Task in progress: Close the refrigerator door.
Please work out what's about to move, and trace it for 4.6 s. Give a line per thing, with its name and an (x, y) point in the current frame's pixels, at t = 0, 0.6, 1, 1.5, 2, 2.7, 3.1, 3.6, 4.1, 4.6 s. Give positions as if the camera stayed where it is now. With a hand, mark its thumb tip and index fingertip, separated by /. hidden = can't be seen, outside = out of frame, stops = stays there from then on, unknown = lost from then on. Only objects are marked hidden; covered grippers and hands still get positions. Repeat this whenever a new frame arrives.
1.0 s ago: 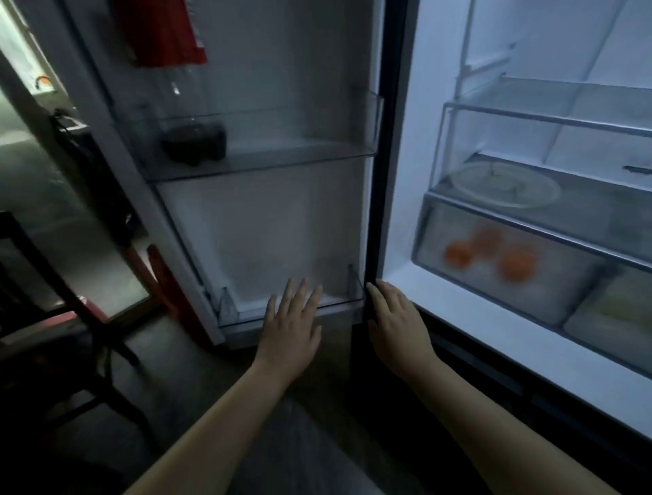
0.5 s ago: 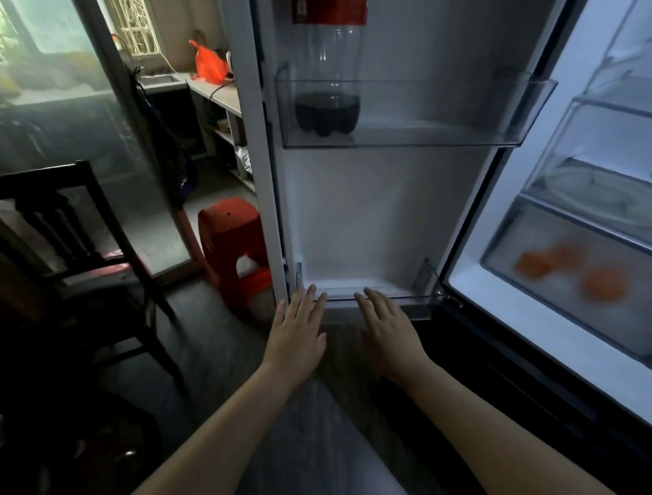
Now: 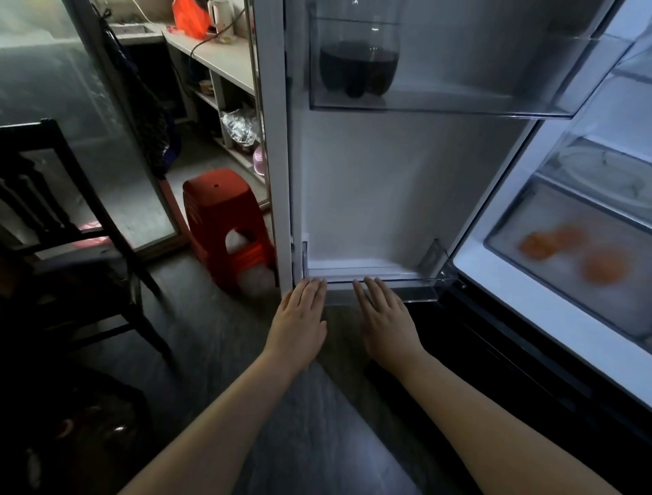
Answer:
black refrigerator door: (397, 138) (424, 170) (450, 207) (541, 264) outside outside outside outside outside outside
left hand: (328, 314)/(322, 272) (356, 382)/(354, 330) (418, 438)/(422, 380) outside/(493, 445) outside/(559, 450) (648, 453)/outside (635, 419)/outside (645, 384)/outside (651, 360)/outside outside
right hand: (360, 328)/(360, 282) (403, 348)/(394, 315) (456, 383)/(445, 340) (504, 457)/(497, 410) (584, 476)/(586, 420) outside outside outside outside outside

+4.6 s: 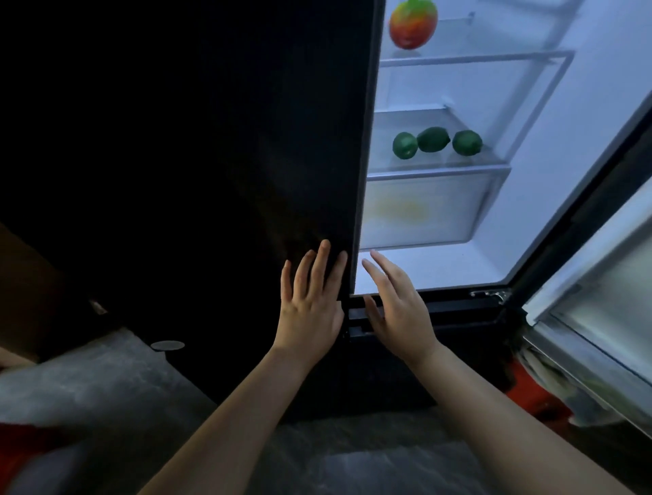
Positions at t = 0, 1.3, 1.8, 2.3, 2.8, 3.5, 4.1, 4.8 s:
black refrigerator door: (214, 148) (344, 302) stops
black refrigerator door: (606, 316) outside outside outside outside outside (591, 154) (623, 68)
left hand: (333, 304)/(336, 253) outside outside (511, 457)/(555, 416) (445, 428)/(479, 379) (499, 488)/(558, 446) (404, 387)/(417, 326) (414, 332)/(416, 278)
right hand: (366, 292)/(367, 258) outside outside outside/(572, 464) (492, 488)/(501, 435) outside/(635, 472) (449, 395)/(448, 339) (451, 326)/(456, 269)

